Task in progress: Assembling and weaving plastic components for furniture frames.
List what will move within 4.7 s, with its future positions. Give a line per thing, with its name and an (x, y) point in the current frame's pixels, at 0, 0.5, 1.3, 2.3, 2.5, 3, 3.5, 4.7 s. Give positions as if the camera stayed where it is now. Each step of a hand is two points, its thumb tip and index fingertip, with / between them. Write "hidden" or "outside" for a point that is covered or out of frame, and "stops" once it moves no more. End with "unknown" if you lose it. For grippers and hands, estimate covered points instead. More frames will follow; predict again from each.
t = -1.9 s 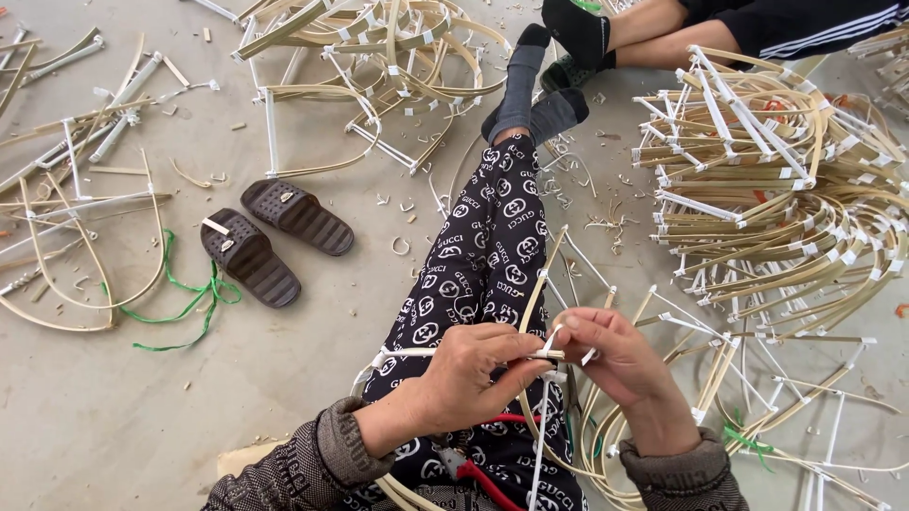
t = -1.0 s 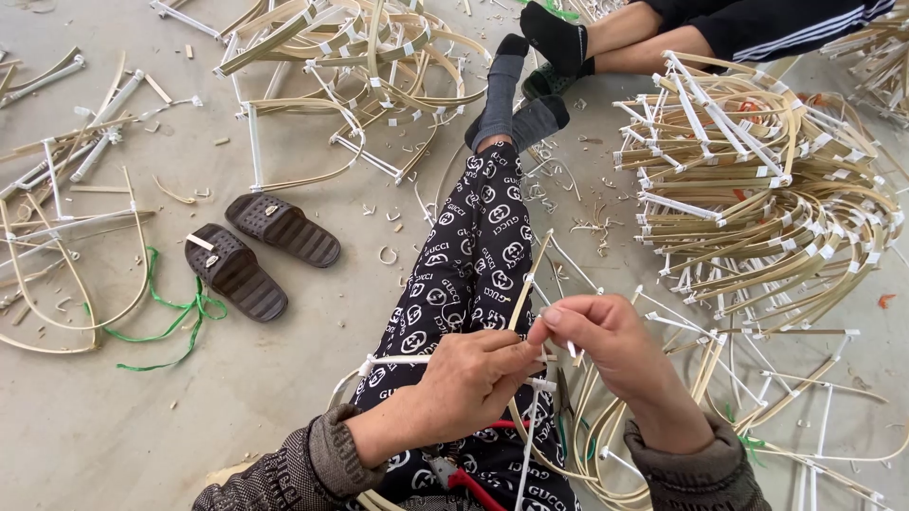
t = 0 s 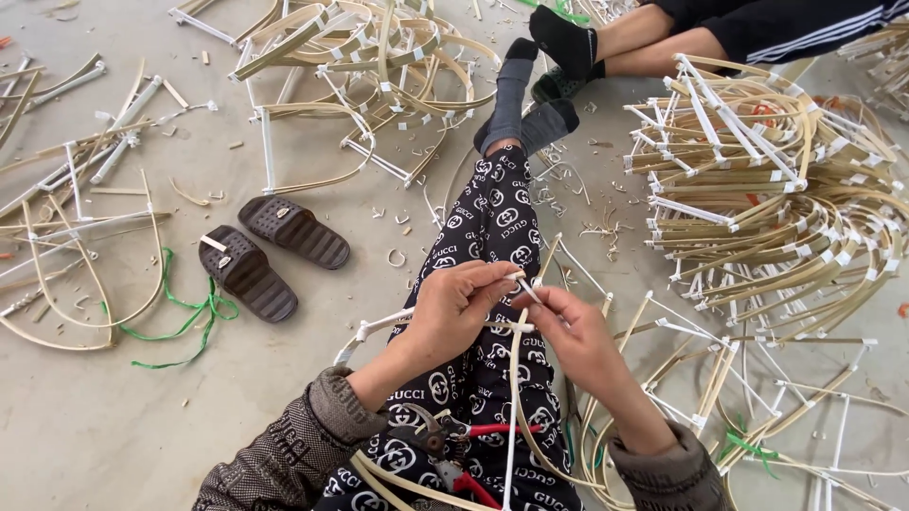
arched bamboo frame with white bindings: (447, 383) (458, 385) (450, 368) (453, 391) (452, 398) (452, 406) (453, 412) (456, 415)
left hand: (509, 285)/(518, 268) (540, 332)/(554, 315) (521, 252)/(530, 238) (512, 305)/(524, 296) (517, 311)/(530, 304) (523, 325)/(535, 316) (522, 340)/(534, 331) (508, 343)/(526, 339)
right hand: (530, 309)/(515, 300) (582, 286)/(567, 299) (561, 294)/(546, 278) (554, 346)/(541, 337) (563, 343)/(551, 334) (548, 329)/(545, 321) (538, 339)/(545, 324) (528, 354)/(532, 346)

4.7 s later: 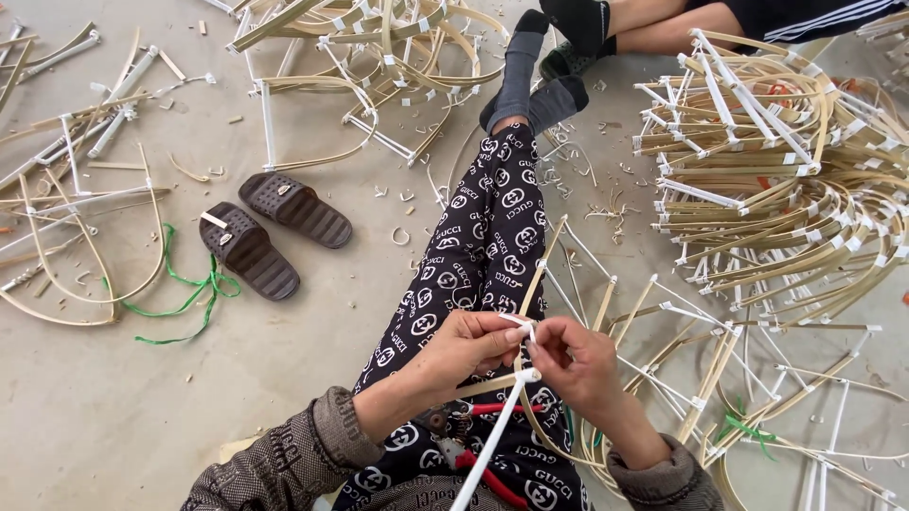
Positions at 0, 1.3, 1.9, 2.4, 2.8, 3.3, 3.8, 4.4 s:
arched bamboo frame with white bindings: (462, 405) (517, 433) (513, 427) (511, 423) (505, 433) (489, 455) (421, 373) (425, 332)
bamboo frame with long curved tail: (571, 298) (571, 298) (571, 298) (571, 298) (571, 298) (571, 298) (571, 298) (617, 295)
left hand: (515, 333)/(534, 329) (528, 389)/(537, 398) (525, 426)/(522, 431) (519, 408)/(516, 419) (515, 418)/(520, 426) (517, 392)/(519, 406) (423, 333)/(430, 343) (419, 297)/(434, 298)
right hand: (536, 344)/(540, 336) (546, 376)/(544, 356) (521, 384)/(532, 383) (530, 401)/(535, 391) (527, 403)/(537, 400) (514, 336)/(519, 342) (557, 413)/(554, 393) (630, 399)/(625, 384)

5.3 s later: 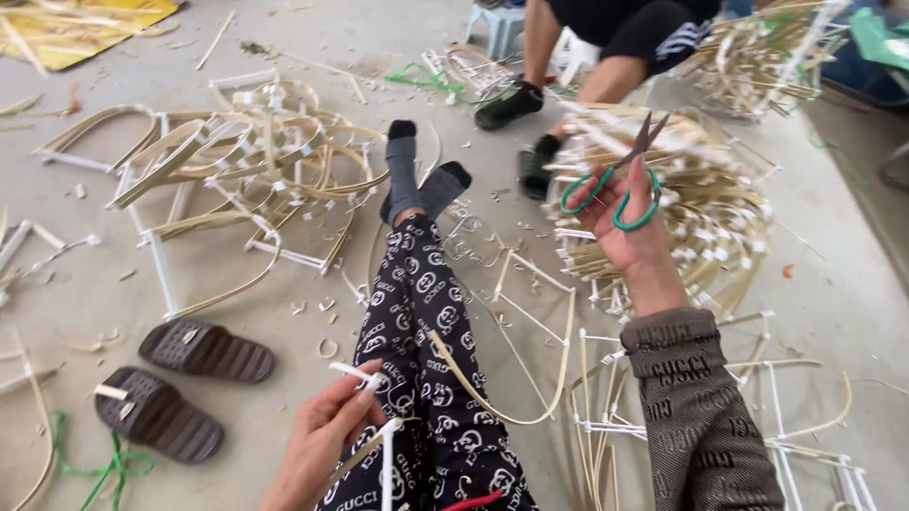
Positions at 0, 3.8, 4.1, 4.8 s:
arched bamboo frame with white bindings: (372, 447) hidden hidden (211, 385)
red-handled pruning shears: (466, 502) (466, 502) (466, 502) outside
right hand: (649, 158)/(598, 174) outside outside outside/(460, 492)

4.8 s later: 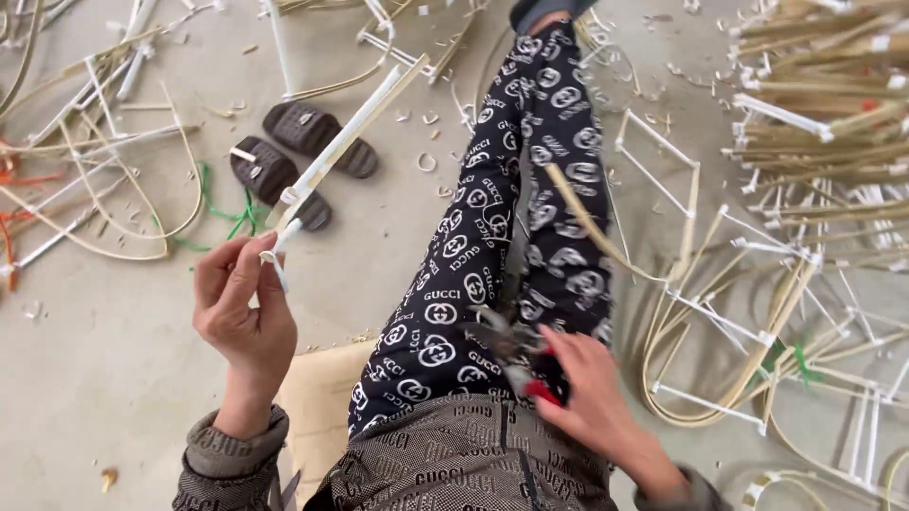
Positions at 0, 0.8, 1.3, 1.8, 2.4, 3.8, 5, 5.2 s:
arched bamboo frame with white bindings: (327, 163) (302, 269) (265, 332) (265, 332) (265, 332) (477, 287) (519, 197) (546, 226)
green-handled scissors: hidden outside outside outside (441, 290) (569, 256) hidden hidden
red-handled pruning shears: (518, 362) hidden hidden hidden hidden hidden (661, 410) (661, 410)
left hand: (269, 253)/(271, 232) (342, 347)/(348, 324) outside (218, 505)/(211, 504) (395, 324)/(375, 270) (493, 284)/(493, 218) (511, 296)/(504, 281) (500, 310)/(515, 279)

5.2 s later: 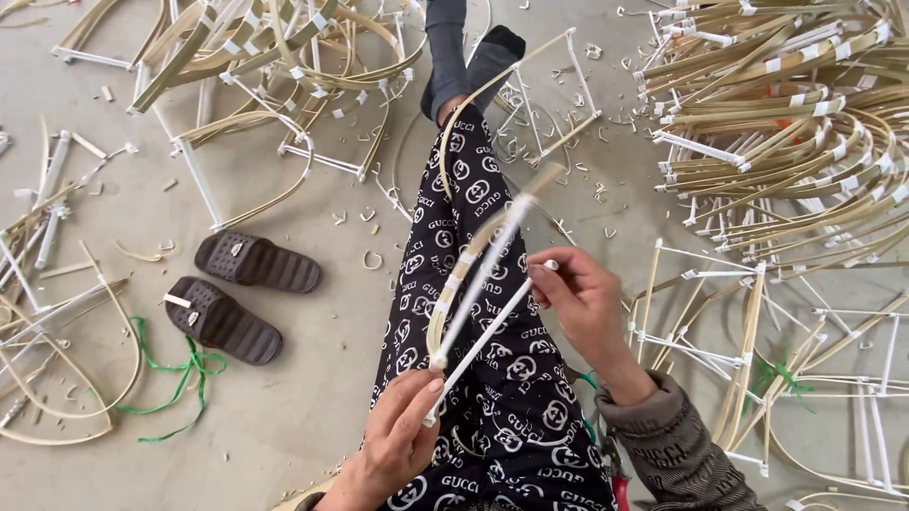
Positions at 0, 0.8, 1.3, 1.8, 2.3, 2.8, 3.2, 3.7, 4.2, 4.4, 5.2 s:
arched bamboo frame with white bindings: (476, 291) (437, 301) (442, 312) (460, 316) (466, 319) (492, 346) (520, 374) (482, 448) (482, 471) (480, 468) (467, 462)
left hand: (433, 405)/(432, 380) (508, 352)/(524, 327) (518, 354)/(537, 338) (557, 383)/(572, 376) (556, 367)/(567, 353) (461, 283)/(485, 230) (515, 255)/(526, 221) (492, 370)/(497, 357) (505, 393)/(507, 385) (502, 402)/(493, 380) (550, 446)/(543, 394)
right hand: (538, 271)/(528, 264) (546, 347)/(545, 324) (582, 470)/(575, 444) (559, 256)/(562, 245) (603, 381)/(594, 369) (595, 337)/(589, 320) (629, 329)/(625, 316) (560, 380)/(559, 368) (544, 389)/(544, 375) (543, 385)/(542, 373) (541, 369)/(546, 376)

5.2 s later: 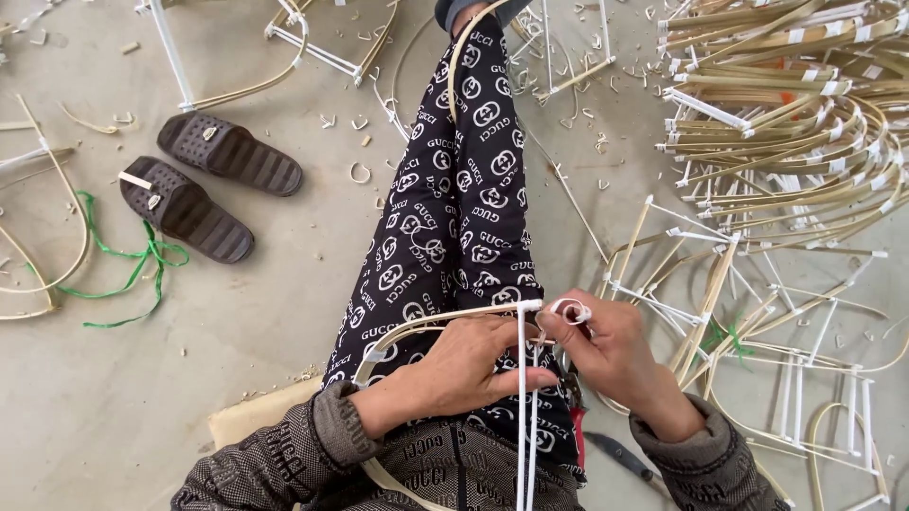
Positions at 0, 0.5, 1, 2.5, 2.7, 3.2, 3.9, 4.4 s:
left hand: (550, 390)/(543, 341) (532, 342)/(534, 352) (511, 361)/(532, 340) (568, 385)/(558, 359) (557, 371)/(549, 357) (550, 375)/(546, 358) (512, 350)/(530, 341) (505, 360)/(535, 345)
right hand: (546, 317)/(548, 324) (542, 303)/(543, 312) (544, 313)/(545, 318) (549, 284)/(537, 293) (555, 279)/(542, 289) (551, 278)/(538, 288) (558, 358)/(549, 370) (554, 313)/(547, 323)

